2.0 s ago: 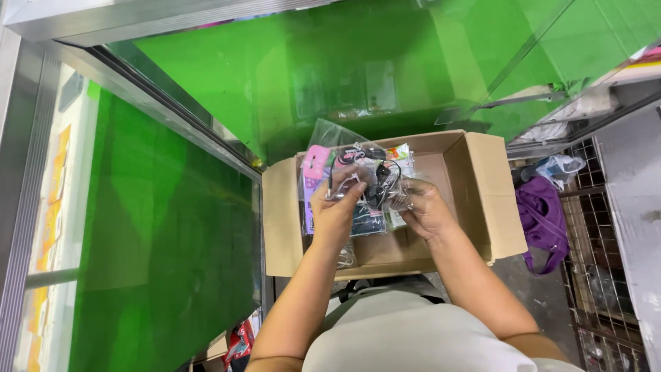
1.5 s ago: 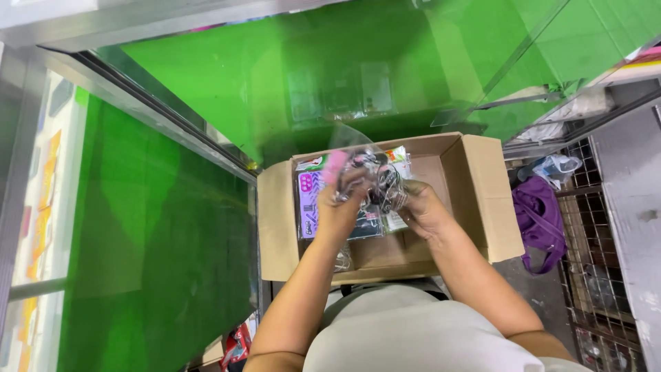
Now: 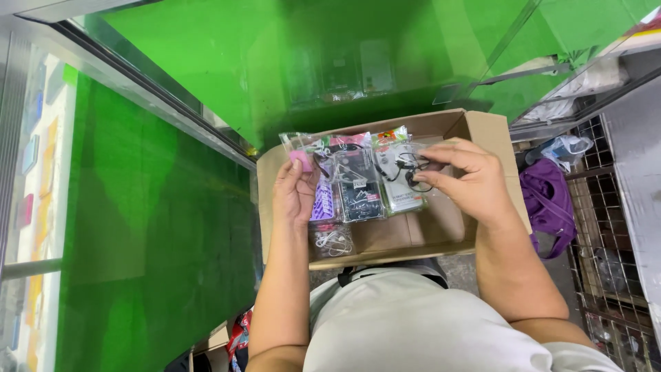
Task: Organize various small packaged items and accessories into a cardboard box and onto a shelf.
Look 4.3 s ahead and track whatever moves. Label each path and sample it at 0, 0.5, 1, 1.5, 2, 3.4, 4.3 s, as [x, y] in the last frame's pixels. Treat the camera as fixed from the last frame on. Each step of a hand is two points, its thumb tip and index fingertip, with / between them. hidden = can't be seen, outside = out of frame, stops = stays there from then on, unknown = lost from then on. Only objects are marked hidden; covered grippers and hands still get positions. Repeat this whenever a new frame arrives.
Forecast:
black wired earphones: [403, 172] [398, 173] [392, 186] [382, 174] [385, 179] [413, 177] [400, 189]
clear plastic bag with pink tab: [353, 174] [362, 174] [386, 175] [359, 163] [364, 184] [367, 181] [341, 182]
left hand: [291, 163]/[295, 158] [321, 178]/[322, 165] [382, 170]/[368, 161] [339, 142]/[330, 114] [346, 176]/[336, 170] [326, 169]/[320, 169] [393, 186]/[377, 137]
right hand: [421, 176]/[423, 155] [432, 162]/[430, 149] [406, 183]/[396, 168] [413, 177]/[406, 168] [407, 183]/[401, 166] [432, 175]/[431, 173] [412, 179]/[407, 179]

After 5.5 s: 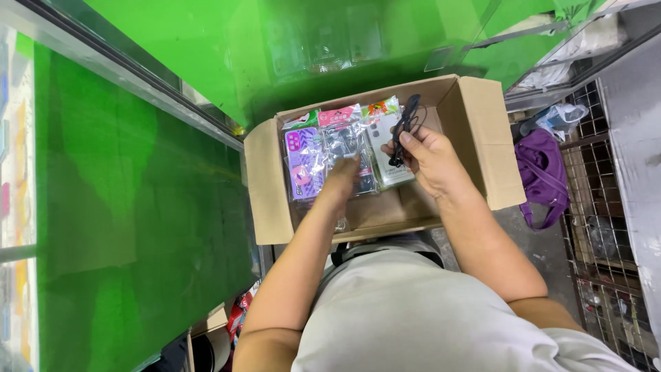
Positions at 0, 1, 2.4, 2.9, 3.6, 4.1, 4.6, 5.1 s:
black wired earphones: [405, 129] [404, 152] [406, 143] [416, 111] [420, 122] [418, 115] [408, 117] [405, 117]
clear plastic bag with pink tab: [330, 163] [330, 163] [347, 165] [351, 165] [362, 176] [366, 176] [371, 161] [368, 160]
left hand: [358, 155]/[365, 157] [402, 163]/[383, 150] [344, 145]/[340, 112] [361, 143]/[354, 103] [362, 143]/[376, 96] [371, 138]/[376, 120] [372, 126]/[374, 118] [382, 117]/[381, 109]
right hand: [401, 139]/[393, 139] [401, 166]/[394, 161] [408, 145]/[400, 139] [426, 112]/[417, 89] [430, 127]/[416, 121] [426, 116]/[415, 113] [429, 111]/[418, 98] [417, 122]/[411, 96]

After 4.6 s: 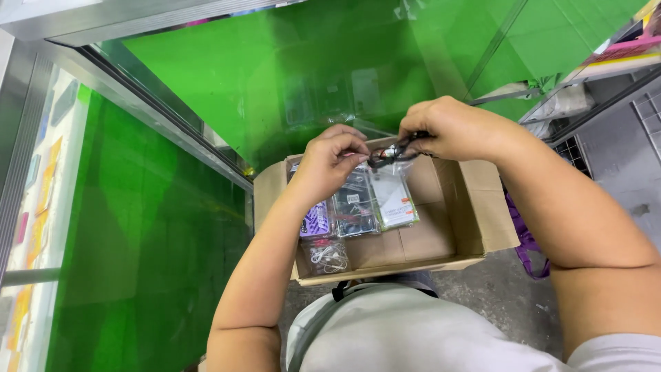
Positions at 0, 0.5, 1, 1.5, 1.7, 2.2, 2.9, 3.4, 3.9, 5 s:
black wired earphones: [395, 153] [391, 152] [386, 146] [385, 148] [377, 165] [379, 178] [367, 177] [366, 180] [373, 179] [379, 168]
clear plastic bag with pink tab: [362, 186] [359, 183] [356, 181] [354, 178] [351, 186] [347, 209] [347, 199] [348, 210] [352, 199] [357, 194]
left hand: [364, 160]/[366, 153] [372, 152]/[371, 145] [360, 154]/[369, 141] [358, 165]/[365, 143] [357, 166]/[360, 156] [365, 171]/[371, 165] [352, 171]/[357, 163] [358, 172]/[355, 166] [356, 182]/[343, 154] [369, 196]/[355, 145]
right hand: [413, 148]/[403, 137] [402, 156]/[396, 135] [402, 143]/[398, 126] [407, 140]/[403, 125] [400, 149]/[398, 140] [395, 170]/[388, 153] [380, 174]/[349, 121] [377, 175]/[347, 123] [388, 168]/[352, 128] [396, 154]/[357, 113]

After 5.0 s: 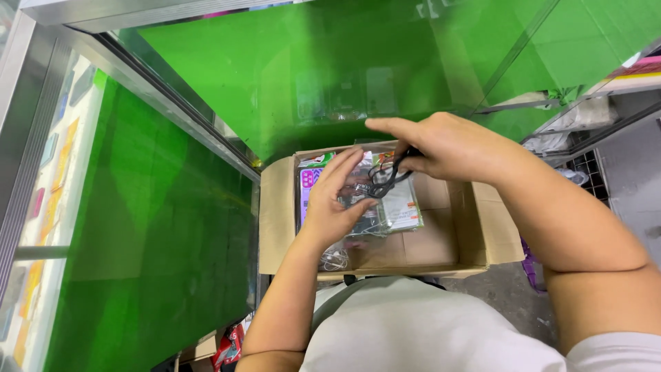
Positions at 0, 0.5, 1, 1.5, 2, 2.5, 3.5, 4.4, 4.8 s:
black wired earphones: [386, 179] [379, 184] [377, 185] [371, 192] [372, 197] [383, 192] [380, 186] [376, 159] [390, 164]
clear plastic bag with pink tab: [362, 205] [366, 198] [366, 197] [365, 201] [366, 202] [375, 199] [372, 195] [366, 156] [388, 154]
left hand: [374, 205]/[364, 153] [385, 205]/[373, 155] [369, 187]/[366, 163] [360, 179]/[354, 158] [357, 175]/[352, 154] [363, 181]/[363, 157] [361, 187]/[354, 155] [337, 167]/[324, 133] [313, 161]/[304, 130]
right hand: [405, 166]/[368, 121] [398, 184]/[364, 150] [394, 183]/[358, 121] [384, 187]/[379, 173] [378, 200]/[367, 183] [378, 168]/[386, 152] [386, 181]/[379, 157] [406, 161]/[408, 151] [421, 160]/[424, 151]

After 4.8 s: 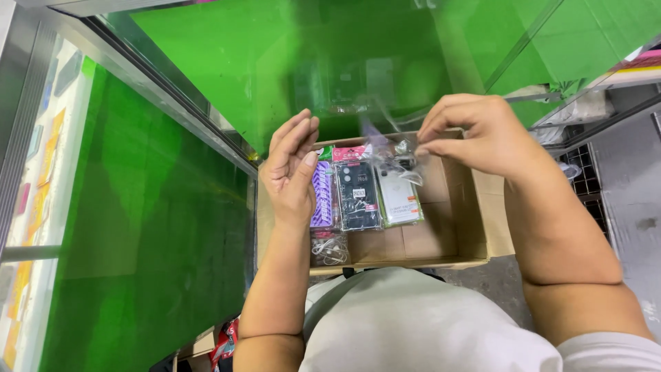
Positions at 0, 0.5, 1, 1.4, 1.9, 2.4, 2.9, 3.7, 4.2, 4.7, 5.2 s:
black wired earphones: [393, 157] [393, 164] [391, 176] [393, 192] [388, 179] [372, 197] [319, 254] [321, 233] [330, 253] stops
clear plastic bag with pink tab: [390, 147] [391, 151] [394, 155] [391, 187] [390, 175] [371, 204] [316, 251] [321, 232] [331, 250] stops
left hand: [315, 154]/[305, 122] [392, 193]/[366, 120] [372, 155]/[379, 142] [348, 166]/[360, 161] [364, 161]/[366, 151] [368, 259]/[370, 252] [304, 254]/[304, 225] [307, 225]/[311, 224] [324, 206]/[322, 195] outside [484, 47]/[483, 8]
right hand: [424, 153]/[427, 143] [431, 149]/[439, 140] [408, 152]/[409, 135] [430, 155]/[418, 148] [440, 153]/[419, 151] [395, 192]/[376, 191] [330, 259]/[326, 248] [340, 247]/[338, 246] [368, 240]/[359, 227] outside outside

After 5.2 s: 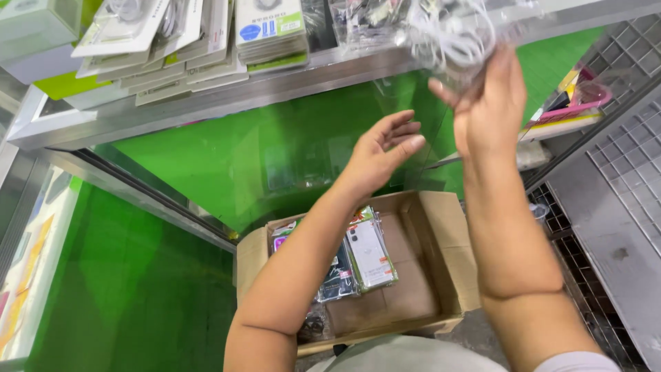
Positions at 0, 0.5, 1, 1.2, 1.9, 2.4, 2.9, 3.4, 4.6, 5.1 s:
bagged white earphones with pink tab: [454, 33] [348, 206] [296, 234] [283, 235] [287, 236] [297, 245] [311, 247] [334, 234] [329, 227] [337, 238]
left hand: [416, 142]/[411, 112] [355, 227]/[355, 209] [267, 240]/[289, 218] [255, 251]/[271, 222] [263, 267]/[255, 234] [275, 272]/[264, 249] [276, 260]/[271, 252] [315, 254]/[312, 240] [322, 248]/[318, 248] [346, 258]/[332, 256]
right hand: [512, 54]/[488, 33] [392, 226]/[398, 198] [392, 255]/[380, 261] [371, 263]/[370, 251] [359, 258]/[358, 247] [375, 267]/[365, 255] [367, 257]/[362, 252] [369, 258]/[363, 243] [377, 253]/[374, 249] [370, 257]/[363, 249]

